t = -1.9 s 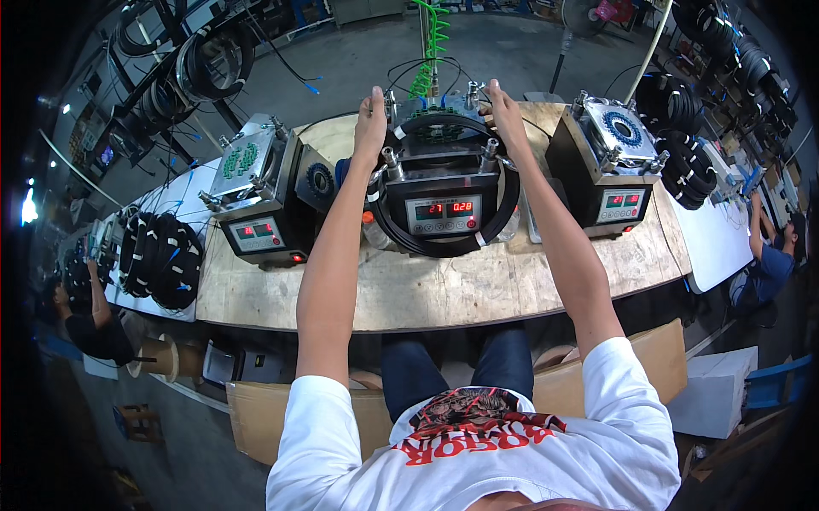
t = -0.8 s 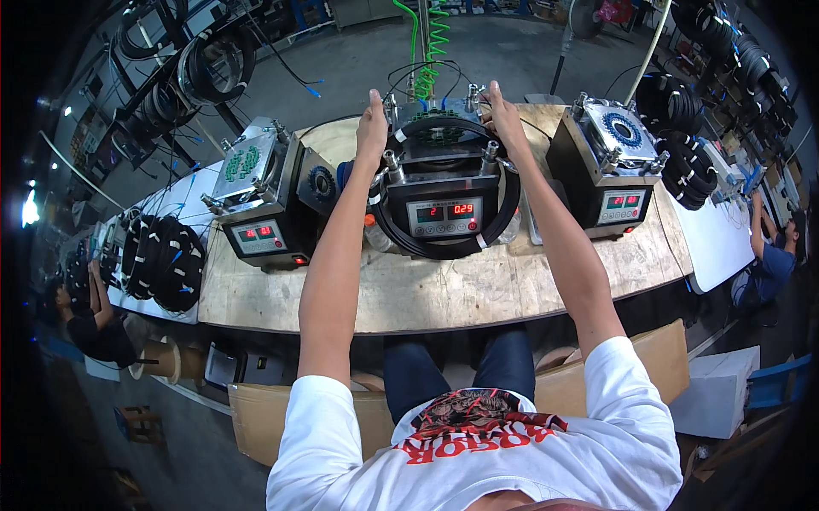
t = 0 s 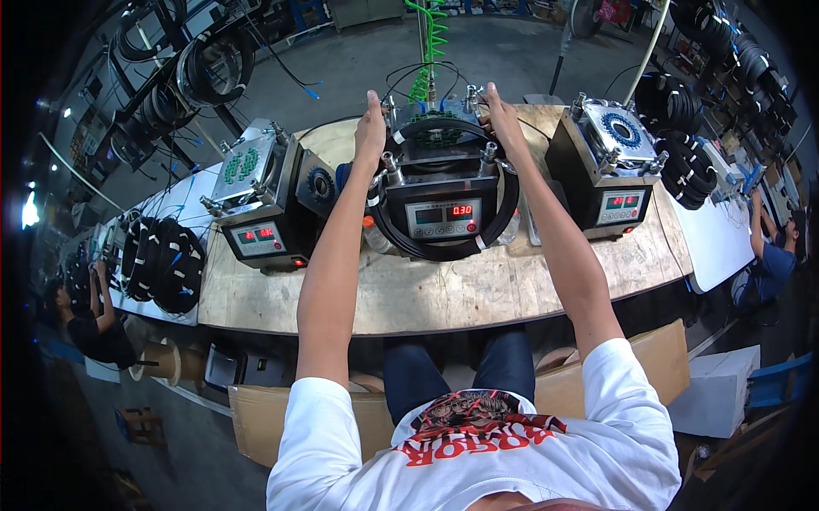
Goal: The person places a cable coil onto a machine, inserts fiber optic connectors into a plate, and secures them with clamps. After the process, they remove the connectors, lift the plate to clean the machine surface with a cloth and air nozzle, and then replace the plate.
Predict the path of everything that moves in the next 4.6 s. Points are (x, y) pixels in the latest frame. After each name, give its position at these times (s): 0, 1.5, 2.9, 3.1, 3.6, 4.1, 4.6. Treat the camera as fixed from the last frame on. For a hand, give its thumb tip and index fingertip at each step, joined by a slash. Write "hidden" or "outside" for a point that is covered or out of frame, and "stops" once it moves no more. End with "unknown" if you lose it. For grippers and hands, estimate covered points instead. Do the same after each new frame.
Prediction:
left hand: (373, 93)/(385, 113) (393, 120)/(390, 119) (382, 113)/(379, 116) (384, 100)/(367, 98) (377, 96)/(386, 103) (382, 93)/(387, 97) (376, 101)/(398, 109)
right hand: (492, 84)/(481, 98) (479, 83)/(482, 97) (473, 80)/(470, 74) (481, 114)/(489, 89) (488, 129)/(503, 104) (490, 129)/(508, 105) (482, 131)/(498, 108)

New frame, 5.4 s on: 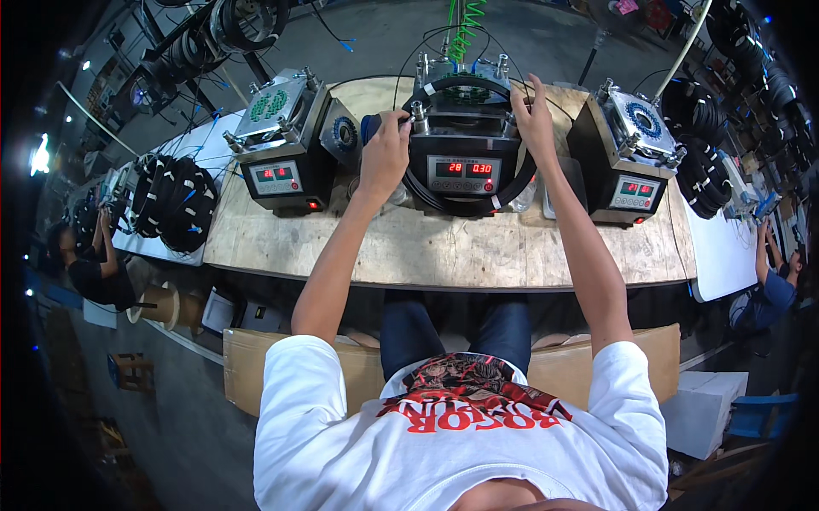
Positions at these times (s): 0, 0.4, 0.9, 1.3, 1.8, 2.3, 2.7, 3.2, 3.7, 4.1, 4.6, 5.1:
blue fiber optic connector: (475, 66) (475, 66) (475, 66) (475, 66) (475, 66) (475, 66) (472, 68) (475, 64) (477, 64) (467, 66) (475, 64) (483, 42)
left hand: (406, 122)/(401, 117) (434, 123)/(425, 120) (417, 127)/(398, 103) stops
right hand: (514, 92)/(530, 77) (519, 95)/(530, 80) (529, 121)/(544, 121) (518, 131)/(545, 109) (480, 131)/(494, 97) (498, 51)/(496, 46) (472, 80)/(474, 72) (471, 77)/(472, 69) (473, 79)/(472, 69) (474, 76)/(474, 67) (470, 76)/(471, 69) (479, 50)/(481, 49)

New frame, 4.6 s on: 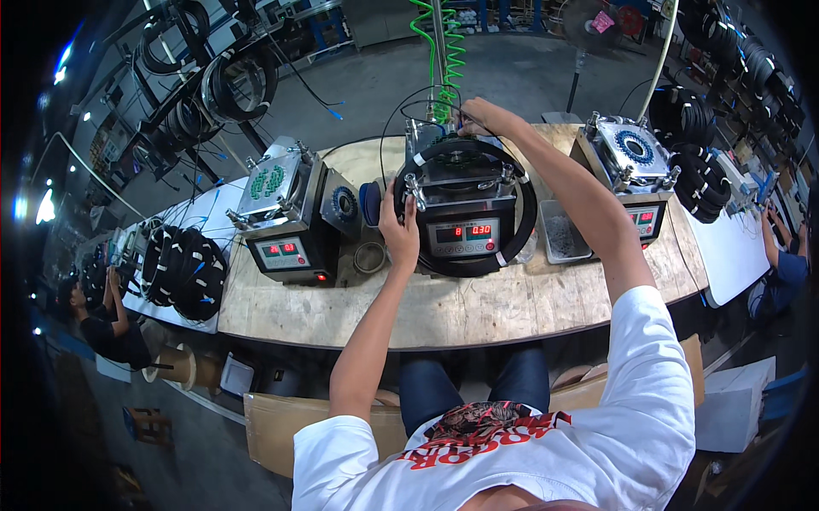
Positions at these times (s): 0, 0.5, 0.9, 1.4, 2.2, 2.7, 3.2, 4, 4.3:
blue fiber optic connector: (461, 124) (466, 101) (507, 115) (514, 115) (517, 115) (517, 112) (541, 147) (541, 201) hidden
blue fiber optic connector: (440, 129) (440, 129) (440, 129) (441, 128) (441, 124) (421, 109) (362, 194) (388, 229) hidden
left hand: (411, 196)/(393, 179) (412, 196)/(395, 179) (394, 146)/(393, 138) (446, 139)/(440, 134) (442, 135)/(440, 133) (424, 115)/(426, 115) (362, 197)/(368, 175) (389, 237)/(389, 214) (408, 225)/(403, 213)
right hand: (458, 134)/(459, 126) (463, 106)/(465, 104) (503, 117)/(505, 115) (514, 121)/(516, 118) (516, 120)/(518, 116) (516, 119)/(518, 117) (542, 155)/(535, 129) (539, 208)/(530, 188) (519, 204)/(524, 191)

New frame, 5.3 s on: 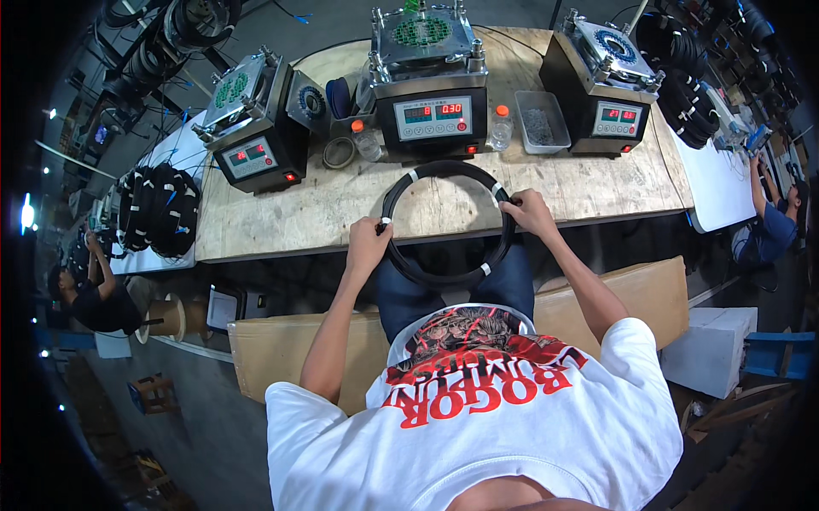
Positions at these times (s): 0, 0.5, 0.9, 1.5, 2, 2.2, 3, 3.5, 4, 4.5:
square metal polishing plate with green slots: (422, 34) (422, 34) (416, 32) (404, 15) (388, 3) (370, 4) outside outside outside outside
left hand: (391, 224)/(383, 226) (377, 191)/(365, 184) (369, 53)/(364, 46) (382, 35)/(379, 26) (367, 37)/(357, 37) (367, 42)/(355, 49) (373, 35)/(361, 12) (375, 38)/(357, 9) stops
right hand: (502, 205)/(511, 207) (500, 160)/(511, 162) (468, 24)/(471, 33) outside outside (457, 6)/(454, 3) outside (410, 6)/(422, 5) outside outside

